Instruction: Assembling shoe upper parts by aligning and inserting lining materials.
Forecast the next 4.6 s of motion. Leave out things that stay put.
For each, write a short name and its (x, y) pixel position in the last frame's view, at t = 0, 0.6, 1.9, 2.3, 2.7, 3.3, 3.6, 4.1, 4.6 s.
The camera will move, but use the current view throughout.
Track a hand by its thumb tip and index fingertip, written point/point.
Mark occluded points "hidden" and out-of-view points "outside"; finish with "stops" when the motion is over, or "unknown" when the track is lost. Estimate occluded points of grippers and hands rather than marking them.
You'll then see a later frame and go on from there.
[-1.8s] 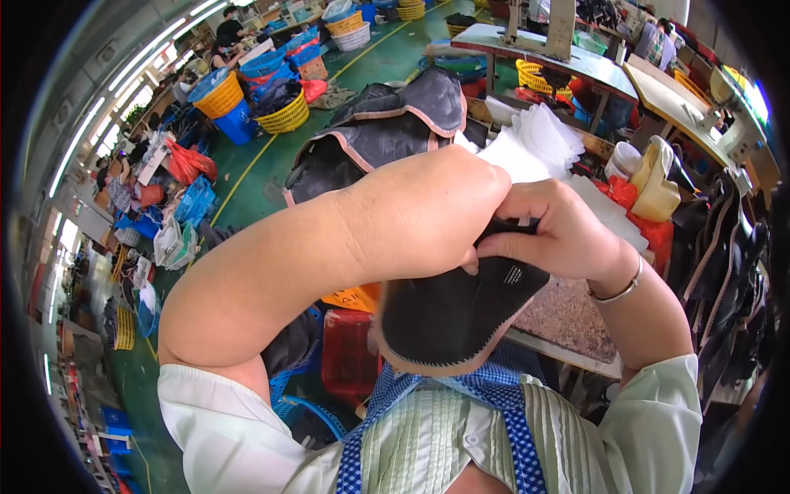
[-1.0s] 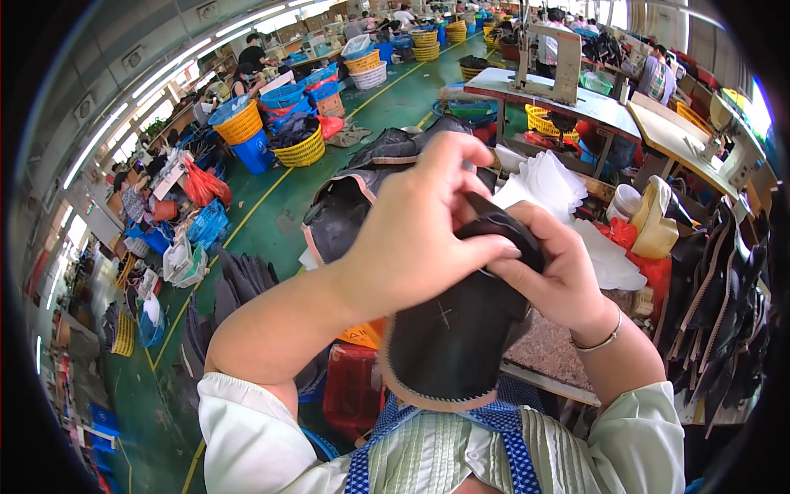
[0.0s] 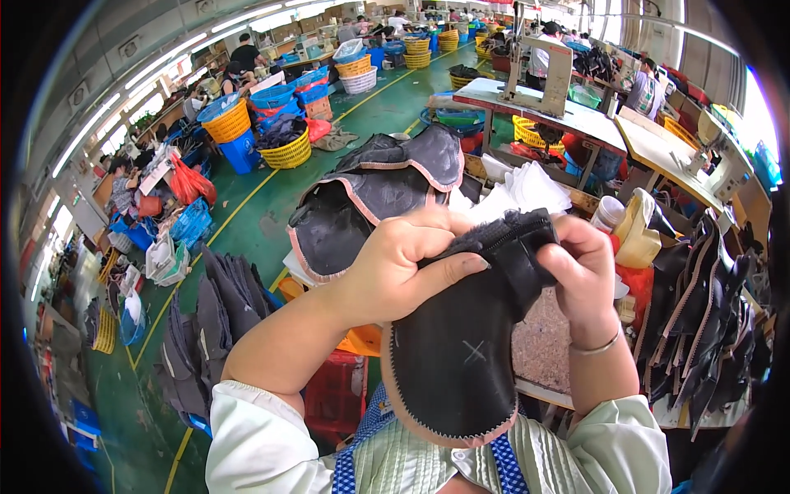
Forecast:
black boot upper with dark fur lining: (467, 324) (524, 272) (482, 346) (479, 346) (455, 347) (452, 323) (495, 318) (499, 336) (504, 320)
left hand: (484, 273)/(462, 266) (456, 282)/(466, 271) (437, 337)/(437, 314) (441, 333)/(432, 306) (436, 354)/(418, 312) (441, 349)/(450, 354) (479, 347)/(473, 293) (466, 320)/(455, 294) (460, 336)/(432, 309)
right hand: (540, 264)/(536, 251) (560, 335)/(556, 302) (512, 357)/(518, 348) (521, 357)/(511, 337) (452, 373)/(453, 319) (437, 341)/(444, 286) (506, 339)/(501, 316) (560, 373)/(543, 283) (520, 344)/(520, 317)

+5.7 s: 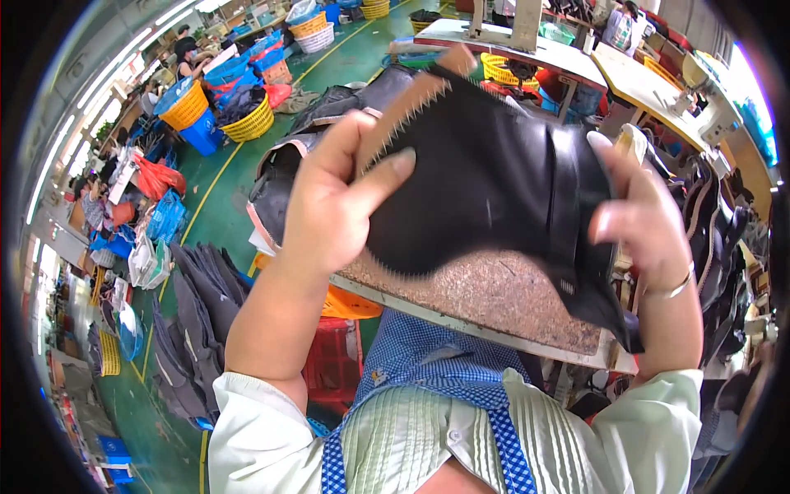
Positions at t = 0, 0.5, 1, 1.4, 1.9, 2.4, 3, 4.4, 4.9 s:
black boot upper with dark fur lining: (494, 185) (494, 285) (484, 311) (482, 315) (470, 307) (470, 239) (497, 243) (454, 329) (452, 315)
left hand: (419, 154)/(407, 142) (431, 265)/(429, 248) (462, 234)/(471, 244) (470, 275)/(495, 239) (471, 249)/(485, 220) (400, 258)/(395, 214) (408, 320)/(408, 306) (408, 323)/(436, 287) (408, 308)/(367, 296)
right hand: (586, 231)/(568, 156) (553, 274)/(549, 257) (540, 290)/(545, 272) (534, 287)/(529, 251) (528, 291)/(522, 262) (538, 246)/(544, 218) (533, 211)/(529, 205) (529, 361)/(518, 333) (506, 323)/(524, 286)

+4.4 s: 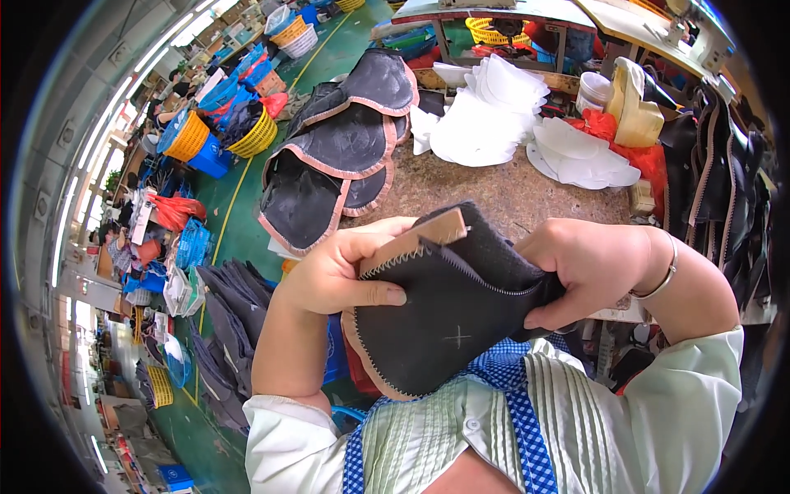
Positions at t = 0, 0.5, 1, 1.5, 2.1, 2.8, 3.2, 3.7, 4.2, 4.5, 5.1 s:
black boot upper with dark fur lining: (451, 303) (446, 289) (414, 252) (413, 160) (439, 179) (403, 194) (474, 225) (454, 241) (452, 244) (444, 246) (442, 252)
left hand: (404, 303)/(424, 264) (404, 288)/(364, 284) (384, 211)/(347, 167) (323, 121)/(309, 111) (362, 171)/(387, 132) (363, 195)/(357, 154) (473, 274)/(473, 254) (494, 272)/(494, 248) (476, 278)/(484, 268) (481, 282)/(482, 275) (478, 286)/(476, 273)
right hand: (537, 326)/(523, 298) (501, 289)/(516, 246) (462, 201)/(467, 181) (469, 53)/(479, 84) (509, 119)/(477, 103) (507, 158)/(496, 128) (534, 190)/(520, 190) (532, 281)/(525, 275) (533, 235)/(542, 239) (528, 239)/(540, 233) (506, 205)/(513, 190)

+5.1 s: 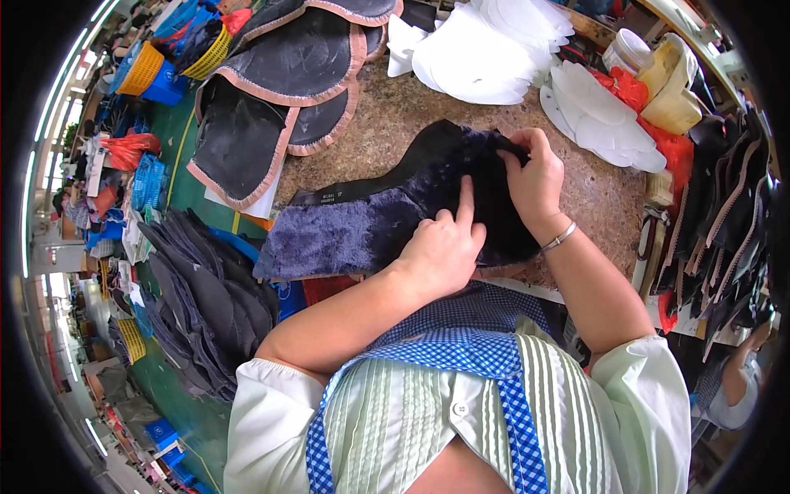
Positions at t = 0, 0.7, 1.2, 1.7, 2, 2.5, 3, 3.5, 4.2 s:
black boot upper with dark fur lining: (413, 204) (410, 197) (411, 192) (406, 201) (404, 202) (473, 322) (452, 209) (482, 217) (378, 151)
left hand: (458, 252)/(457, 236) (442, 269)/(434, 233) (431, 248)/(437, 226) (363, 258)/(368, 231) (363, 241)/(365, 223) (423, 339)/(413, 259) (290, 160)/(252, 74) unknown
right hand: (503, 153)/(517, 136) (468, 213)/(476, 182) (474, 239)/(472, 217) (507, 299)/(486, 256) (497, 289)/(488, 243) (554, 281)/(580, 250) (615, 100)/(559, 71) (542, 277)/(541, 172) (570, 310)/(544, 220)

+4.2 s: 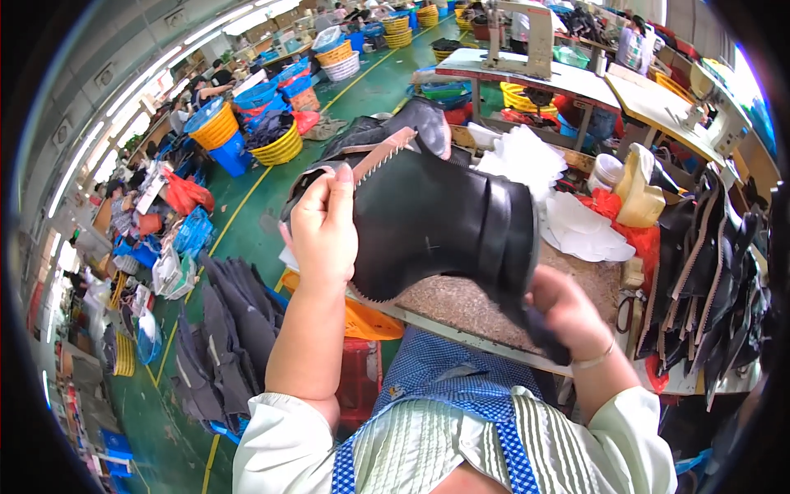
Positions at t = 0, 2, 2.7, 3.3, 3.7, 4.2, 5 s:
black leather boot upper with tan trim: (300, 198) (301, 206) (436, 255) (445, 267) stops
white half-moon toe stiffener: hidden hidden hidden (479, 200) (473, 189) (509, 198) (488, 308)
left hand: (344, 170)/(353, 192) (305, 237)/(304, 238) (478, 299)/(474, 273) (469, 268)/(462, 262) (471, 221)/(450, 206) (476, 245)/(460, 206) (470, 324)/(460, 304)

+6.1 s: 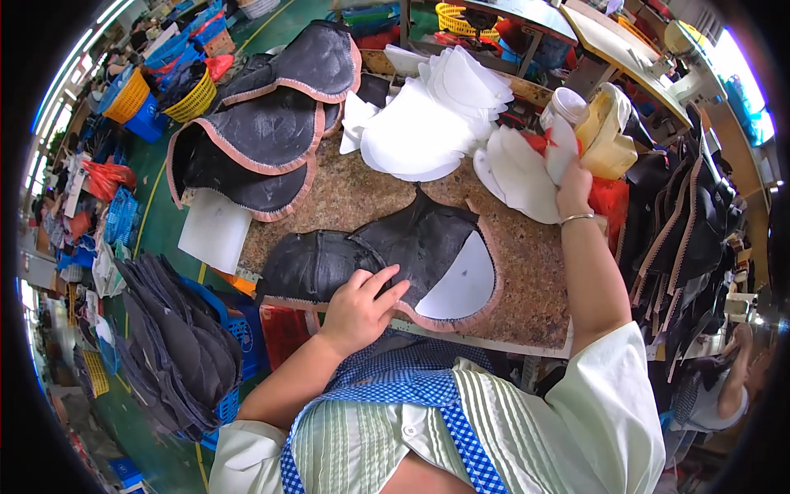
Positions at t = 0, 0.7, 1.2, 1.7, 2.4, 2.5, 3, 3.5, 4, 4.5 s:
black leather boot upper with tan trim: (389, 259) (414, 250) (403, 277) (425, 240) (425, 240) (425, 240) (421, 257) (419, 271) (426, 270) (446, 238)
white notched heel stiffener: (562, 148) (416, 310) (388, 245) (368, 291) (380, 285) (379, 288) (364, 291) (366, 305) (359, 314) hidden
left hand: (389, 307)/(401, 283) (408, 329)/(396, 282) (368, 326)/(379, 303) (354, 290)/(340, 276) (373, 307)/(372, 281) (372, 302)/(373, 282) (372, 306)/(372, 298) (373, 324)/(370, 311) (347, 288)/(347, 269) (279, 291)/(290, 218)
right hand: (567, 152)/(557, 154) (469, 276)/(472, 267) (441, 243)/(432, 242) (406, 277)/(411, 268) (406, 268)/(409, 267) (403, 279)/(410, 276) (395, 305)/(388, 294) (393, 324)/(395, 315) (400, 324)/(392, 316) (548, 232)/(529, 174)

